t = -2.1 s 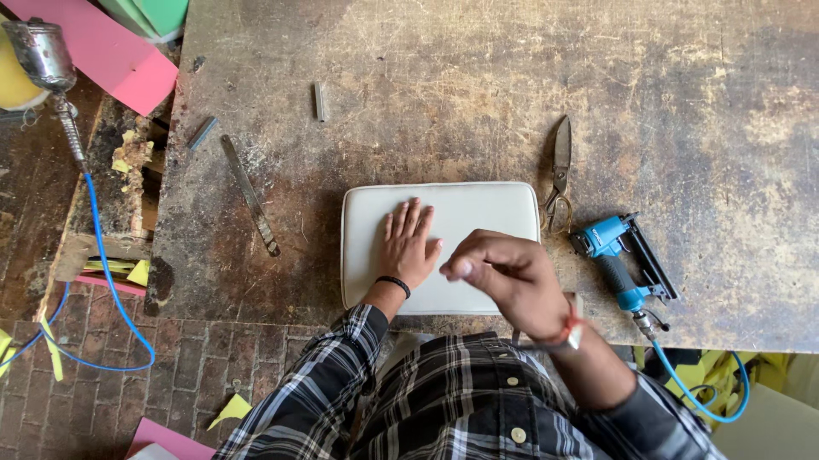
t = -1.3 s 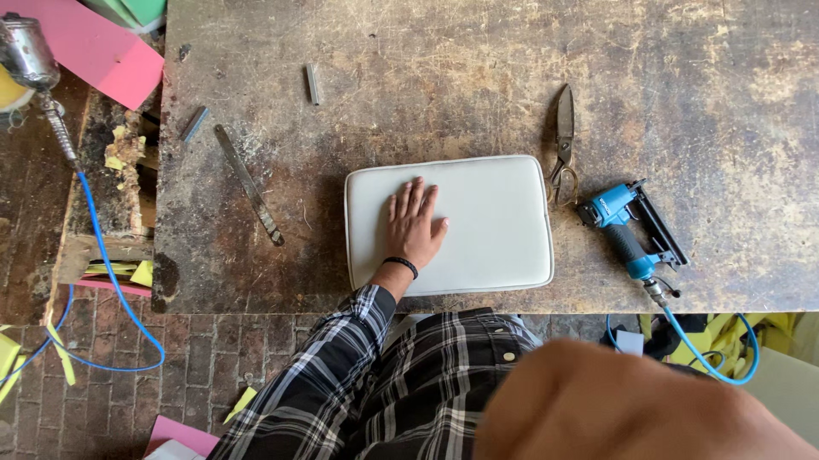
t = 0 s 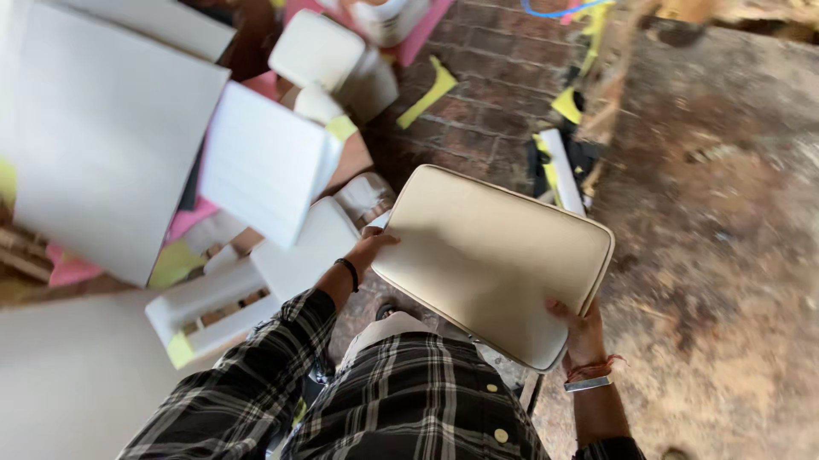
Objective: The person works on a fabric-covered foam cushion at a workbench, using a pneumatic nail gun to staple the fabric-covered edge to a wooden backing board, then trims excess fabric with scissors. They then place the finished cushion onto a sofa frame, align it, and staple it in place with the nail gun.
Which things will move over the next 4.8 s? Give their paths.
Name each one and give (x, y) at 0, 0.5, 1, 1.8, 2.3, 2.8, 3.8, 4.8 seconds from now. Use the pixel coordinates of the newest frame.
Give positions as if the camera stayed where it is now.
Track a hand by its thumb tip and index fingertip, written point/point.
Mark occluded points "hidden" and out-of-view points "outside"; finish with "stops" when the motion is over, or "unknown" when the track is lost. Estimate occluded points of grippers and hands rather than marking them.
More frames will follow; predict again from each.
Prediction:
cream rectangular piped cushion: (493, 264) (314, 291) (283, 297) (297, 264) (297, 265) (304, 266) (311, 262) (314, 263)
white foam sheet: (265, 160) (265, 160) (265, 160) (265, 160) (256, 169) (248, 126) (245, 225) (245, 225)
left hand: (400, 237)/(387, 229) (243, 308)/(246, 309) (225, 331)/(221, 333) (255, 254)/(252, 258) (259, 262)/(257, 266) (261, 258)/(259, 262) (268, 257)/(266, 260) (271, 259)/(268, 261)
right hand: (551, 303)/(561, 286) (313, 296)/(329, 275) (307, 278)/(313, 267) (308, 229)/(312, 216) (262, 194)/(268, 176) (260, 123)/(258, 104) (282, 232)/(286, 229) (289, 246)/(284, 235)

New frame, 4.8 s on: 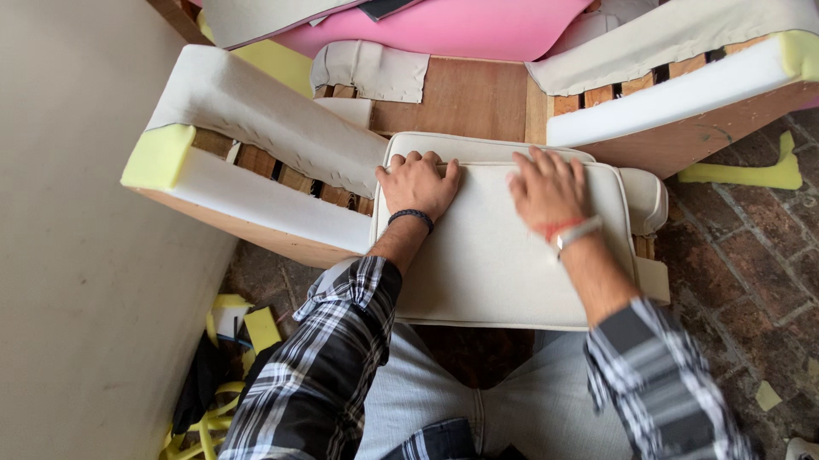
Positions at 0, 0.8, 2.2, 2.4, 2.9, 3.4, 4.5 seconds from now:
cream rectangular piped cushion: (502, 245) (497, 248) (500, 186) (498, 181) (471, 97) (471, 70) (471, 74)
left hand: (453, 164)/(433, 167) (457, 173)/(437, 171) (450, 231)/(462, 182) (448, 238)/(460, 186) (438, 156)/(428, 108) (437, 141)/(417, 124) (404, 80)/(378, 84)
right hand: (508, 172)/(514, 147) (549, 274)/(589, 233) (546, 221)/(571, 185) (547, 239)/(616, 217) (517, 168)/(557, 118) (538, 125)/(543, 89) (536, 102)/(564, 98)

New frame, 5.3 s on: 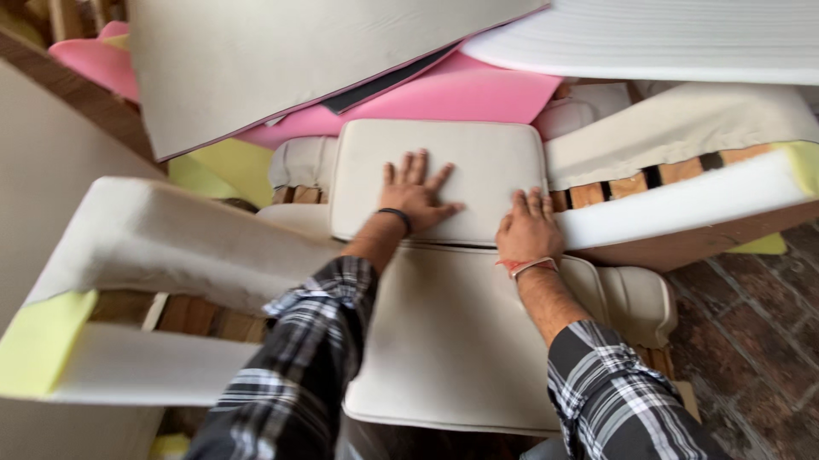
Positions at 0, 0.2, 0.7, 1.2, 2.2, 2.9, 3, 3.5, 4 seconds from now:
left hand: (463, 206)/(450, 161) (511, 211)/(499, 165) (509, 206)/(496, 163) (511, 210)/(498, 164) (504, 212)/(495, 164) (509, 199)/(497, 160) (507, 199)/(496, 160) (494, 202)/(483, 151) (427, 176)/(404, 140)
right hand: (510, 211)/(517, 189) (512, 211)/(519, 192) (494, 149)/(536, 115) (496, 144)/(529, 119) (493, 137)/(527, 130) (515, 120)/(528, 125) (514, 119)/(527, 125) (482, 169)/(506, 131) (478, 168)/(504, 129)

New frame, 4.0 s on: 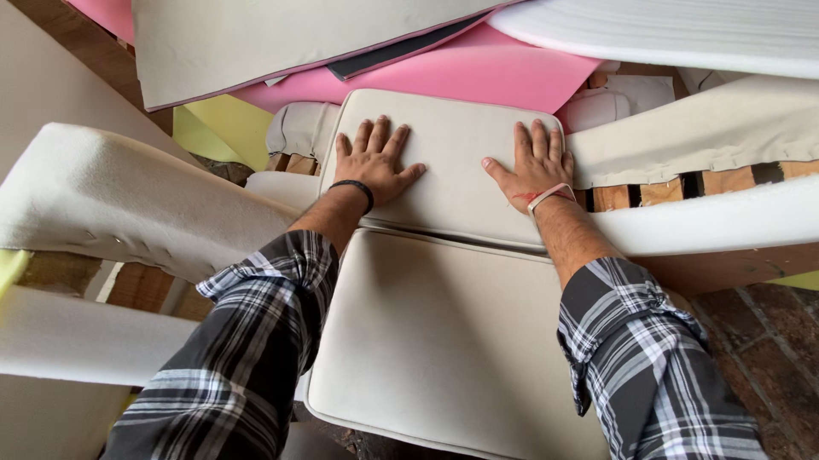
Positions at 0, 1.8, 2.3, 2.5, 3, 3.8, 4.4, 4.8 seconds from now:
cream rectangular piped cushion: (443, 169) (436, 180) (454, 192) stops
cream rectangular piped cushion: (454, 345) (454, 345) (454, 345) (454, 345) (454, 345) (477, 361) (479, 359) (482, 347)
right hand: (485, 162)/(521, 122) (431, 347)/(449, 284) (422, 364)/(440, 305) (423, 367)/(441, 305) (438, 369)/(458, 322) (447, 384)/(469, 336) (448, 379)/(472, 332) (488, 288)/(521, 273)

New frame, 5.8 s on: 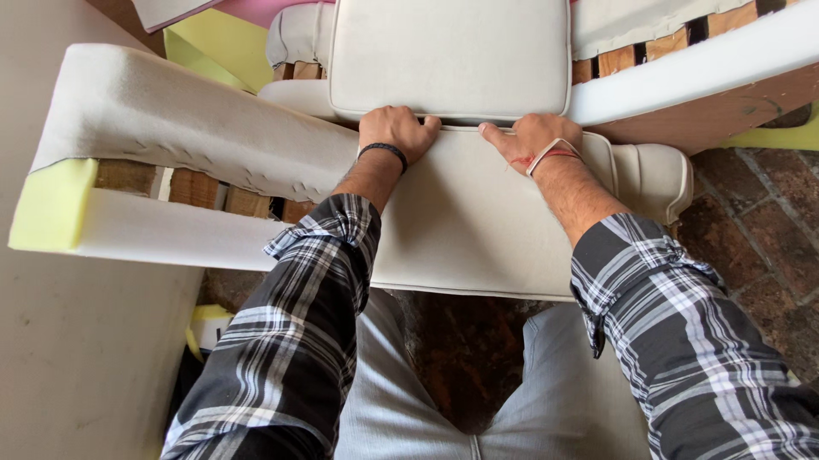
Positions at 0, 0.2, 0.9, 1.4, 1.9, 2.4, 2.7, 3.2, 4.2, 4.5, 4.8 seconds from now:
cream rectangular piped cushion: (486, 212) (487, 212) (488, 212) (487, 213) (485, 214) (478, 204) (481, 197) (479, 193) (480, 188) stops
left hand: (434, 114)/(407, 137) (435, 114)/(406, 136) (430, 112)/(405, 136) (430, 113)/(406, 138) (429, 111)/(404, 137) (426, 155)/(408, 115) (392, 280)/(390, 198) (374, 270)/(365, 196) stops
right hand: (481, 128)/(521, 161) (480, 129)/(521, 160) (483, 127)/(519, 155) (484, 128)/(521, 154) (482, 128)/(518, 154) (481, 117)/(507, 133) (484, 128)/(506, 111) (538, 294)/(577, 216) (562, 287)/(606, 229) (563, 286)/(601, 227) (563, 282)/(599, 229)

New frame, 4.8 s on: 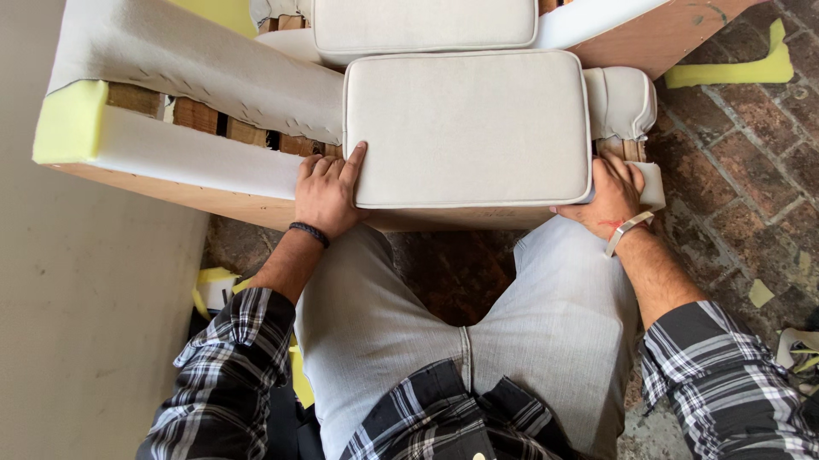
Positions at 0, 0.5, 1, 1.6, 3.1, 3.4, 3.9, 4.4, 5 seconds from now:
left hand: (369, 207)/(360, 140) (360, 202)/(358, 136) (365, 204)/(359, 140) (435, 64)/(410, 45) (421, 48)/(407, 71) (431, 66)/(418, 57) (441, 190)/(463, 148) (438, 191)/(461, 148) (374, 210)/(375, 129)
right hand: (552, 213)/(582, 158) (564, 208)/(581, 155) (448, 123)/(475, 64) (449, 128)/(473, 69) (436, 69)/(471, 77) (435, 63)/(469, 72) (438, 90)/(447, 48) (473, 209)/(471, 147) (549, 211)/(575, 137)

